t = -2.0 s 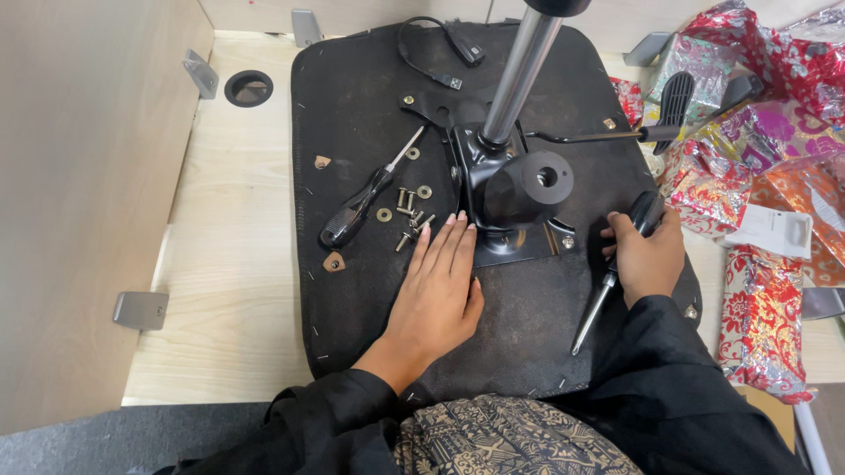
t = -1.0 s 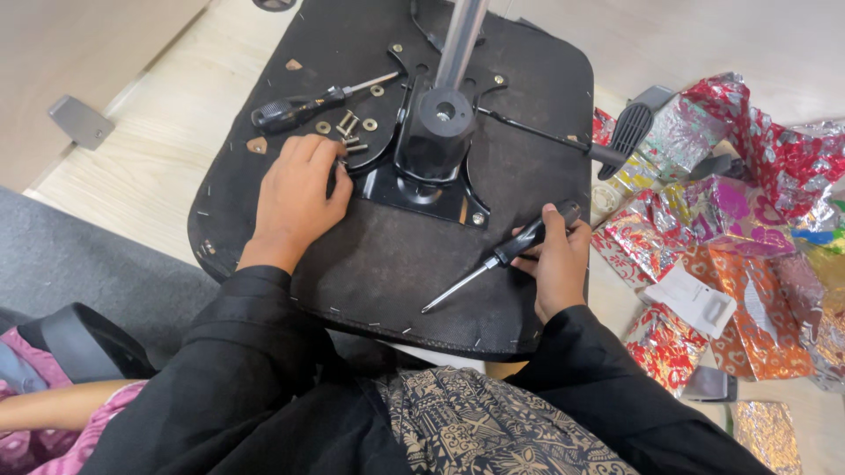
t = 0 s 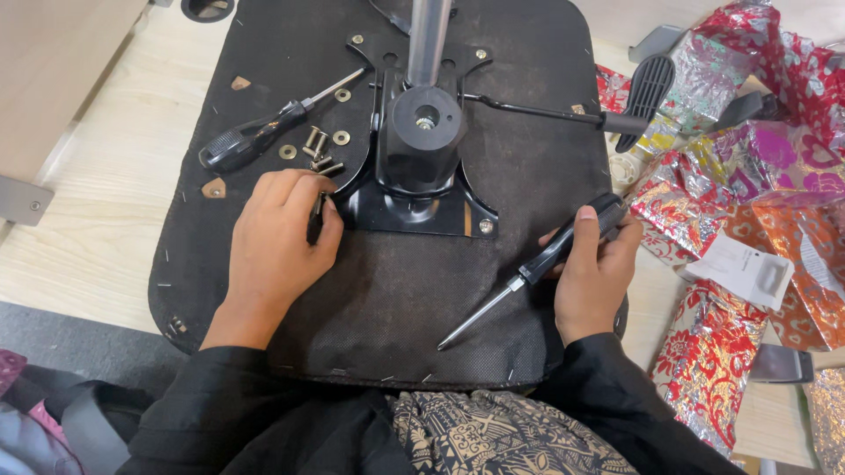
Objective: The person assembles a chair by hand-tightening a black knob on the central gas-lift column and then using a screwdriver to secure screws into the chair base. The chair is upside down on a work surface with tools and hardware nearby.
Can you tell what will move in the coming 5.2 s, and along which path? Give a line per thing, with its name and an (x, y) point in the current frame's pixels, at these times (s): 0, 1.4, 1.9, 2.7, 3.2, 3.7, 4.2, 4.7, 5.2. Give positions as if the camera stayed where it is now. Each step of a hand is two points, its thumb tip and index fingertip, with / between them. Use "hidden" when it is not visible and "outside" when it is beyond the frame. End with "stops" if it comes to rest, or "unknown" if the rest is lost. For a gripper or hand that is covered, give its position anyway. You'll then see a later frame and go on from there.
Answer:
large black-handled screwdriver: (537, 267) (568, 269) (579, 295) (618, 198) (602, 191) (599, 198) (585, 190) (594, 200) (590, 187)
silver mounting screw: (486, 226) (486, 226) (486, 226) (502, 236) (509, 241) (508, 243) hidden hidden hidden
left hand: (329, 204)/(327, 191) (358, 274)/(351, 248) (360, 266)/(354, 242) (523, 267)/(508, 242) (517, 258)/(497, 233) (512, 258)/(502, 239) (514, 249)/(510, 237) (512, 254)/(510, 243) (510, 258)/(505, 250)
right hand: (589, 210)/(594, 213) (593, 211)/(613, 198) (626, 250)/(633, 243) (626, 182)/(660, 151) (613, 180)/(641, 152) (610, 187)/(641, 161) (577, 176)/(601, 150) (563, 175)/(582, 179) (558, 168)/(575, 168)

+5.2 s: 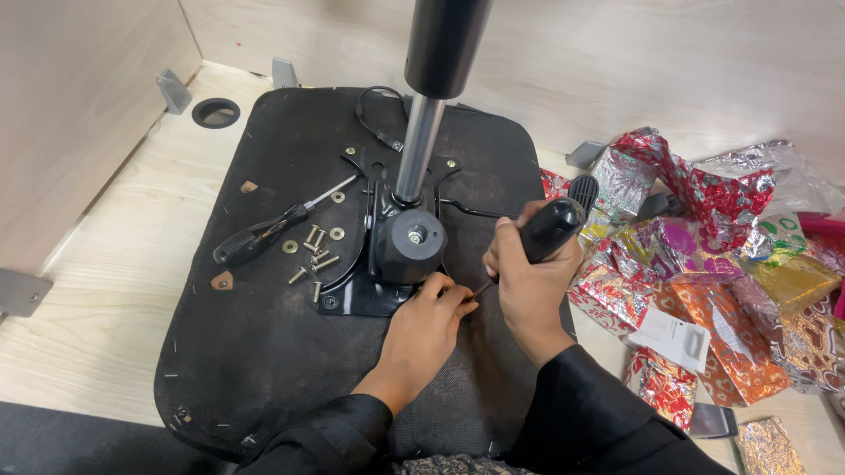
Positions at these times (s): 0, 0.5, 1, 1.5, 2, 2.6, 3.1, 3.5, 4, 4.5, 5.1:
large black-handled screwdriver: (532, 240) (518, 240) (496, 235) (491, 242) (501, 241) (489, 270) (498, 251) (510, 268) (525, 258) (528, 282) (526, 257)
left hand: (468, 304)/(464, 297) (471, 306)/(468, 300) (468, 302)/(461, 296) (472, 306)/(464, 300) (472, 305)/(461, 298) (474, 306)/(464, 292) (461, 303)/(469, 290) (473, 305)/(468, 299) (512, 290)/(511, 250) (532, 307)/(520, 271) (518, 284)/(518, 257)
right hand: (504, 221)/(518, 222) (488, 249)/(505, 242) (490, 207)/(493, 188) (460, 215)/(477, 230) (483, 213)/(500, 200) (453, 285)/(468, 270) (477, 248)/(497, 207) (473, 247)/(491, 260) (505, 255)/(514, 229) (575, 222)/(561, 255) (580, 193)/(545, 238)

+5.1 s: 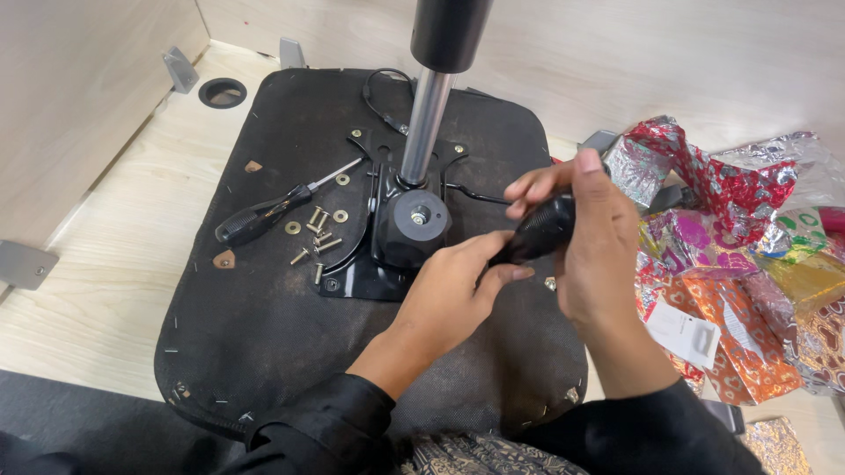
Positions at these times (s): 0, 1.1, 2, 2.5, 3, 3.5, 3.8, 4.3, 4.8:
large black-handled screwdriver: (531, 239) (533, 241) (534, 230) (528, 256) (524, 261) (514, 272) (516, 285) (526, 247) (523, 273)
left hand: (522, 267)/(522, 240) (533, 270)/(511, 247) (522, 258)/(513, 236) (540, 279)/(500, 252) (512, 278)/(506, 262) (516, 293)/(494, 263) (524, 315)/(525, 276) (532, 285)/(516, 259) (537, 293)/(526, 269)
right hand: (590, 171)/(551, 218) (545, 174)/(550, 203) (606, 173)/(556, 185) (608, 168)/(578, 243) (576, 156)/(553, 248) (546, 205)/(519, 271) (518, 236)/(550, 302) (606, 186)/(535, 212) (550, 194)/(557, 269)

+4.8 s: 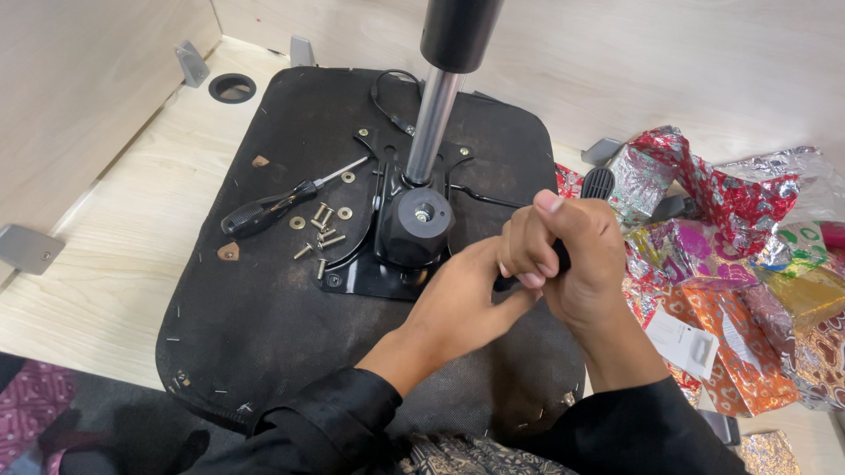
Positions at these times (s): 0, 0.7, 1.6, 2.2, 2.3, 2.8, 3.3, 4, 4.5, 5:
large black-handled screwdriver: (526, 270) (538, 250) (539, 255) (534, 267) (536, 269) (529, 245) (546, 279) (552, 271) (554, 243) (536, 262)
left hand: (538, 291)/(528, 268) (534, 283)/(519, 258) (546, 275)/(531, 241) (534, 296)/(535, 264) (537, 301)/(542, 260) (536, 282)/(511, 239) (530, 303)/(527, 282) (540, 294)/(530, 273) (547, 281)/(522, 251) (526, 301)/(520, 280)
right hand: (554, 193)/(559, 267) (622, 176)/(563, 223) (634, 163)/(584, 250) (566, 228)/(551, 219) (573, 237)/(550, 229) (587, 211)/(550, 205) (600, 235)/(565, 289) (599, 215)/(602, 276) (632, 210)/(606, 184) (526, 249)/(538, 263)

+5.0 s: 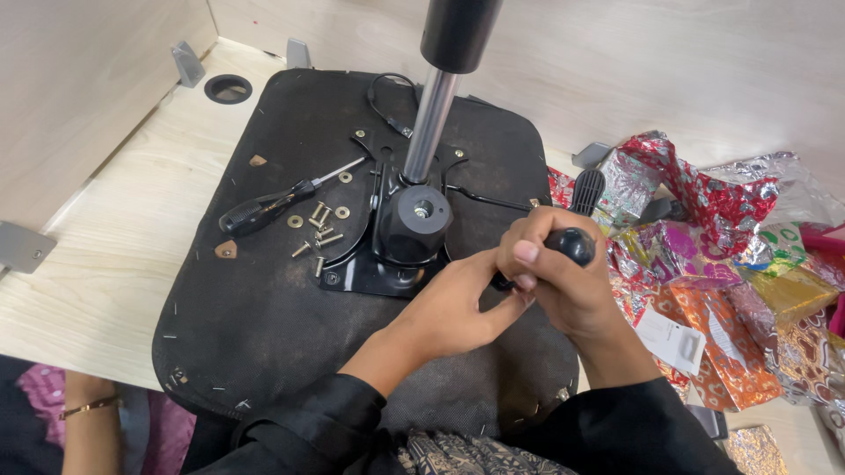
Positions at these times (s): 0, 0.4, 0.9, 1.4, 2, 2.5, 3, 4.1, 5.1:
large black-handled screwdriver: (535, 261) (551, 242) (542, 253) (537, 236) (540, 250) (550, 250) (560, 246) (523, 238) (520, 237)
left hand: (525, 300)/(519, 280) (529, 275)/(518, 256) (533, 285)/(511, 256) (527, 276)/(506, 251) (521, 289)/(519, 261) (517, 275)/(515, 249) (531, 287)/(530, 256) (496, 279)/(505, 256) (507, 268)/(507, 235)
right hand: (527, 248)/(538, 262) (563, 207)/(566, 208) (543, 221)/(552, 237) (545, 216)/(542, 211) (533, 255)/(550, 259) (551, 214)/(557, 219) (567, 263)/(583, 251) (498, 225)/(508, 219) (506, 206)/(521, 197)

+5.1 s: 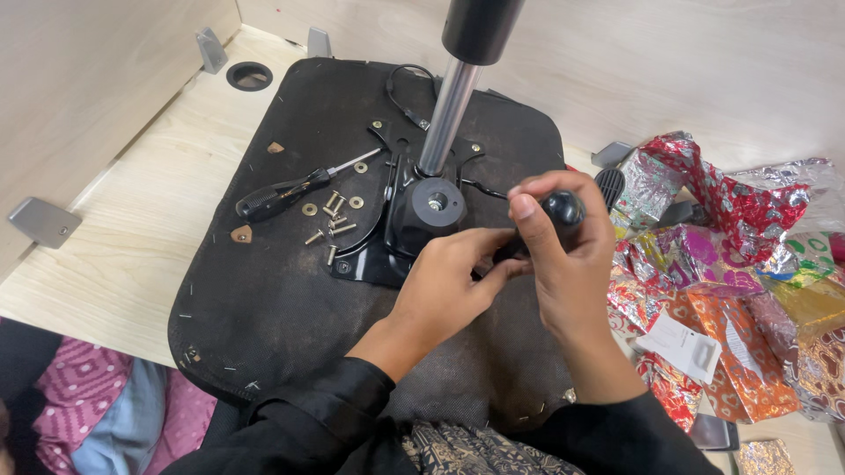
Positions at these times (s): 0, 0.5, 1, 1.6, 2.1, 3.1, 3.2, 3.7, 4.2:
large black-handled screwdriver: (532, 234) (540, 267) (549, 241) (551, 267) (554, 247) (549, 249) (555, 264) (560, 234) (555, 255)
left hand: (518, 264)/(520, 231) (541, 293)/(520, 268) (538, 281)/(525, 261) (541, 318)/(502, 287) (544, 289)/(527, 255) (556, 277)/(532, 241) (559, 287)/(545, 247) (553, 283)/(540, 245) (557, 294)/(549, 248)
right hand: (520, 201)/(535, 193) (570, 211)/(551, 252) (596, 193)/(555, 181) (618, 181)/(611, 289) (602, 191)/(563, 218) (596, 190)/(561, 228) (609, 188)/(586, 255) (635, 160)/(572, 212) (622, 160)/(613, 259)

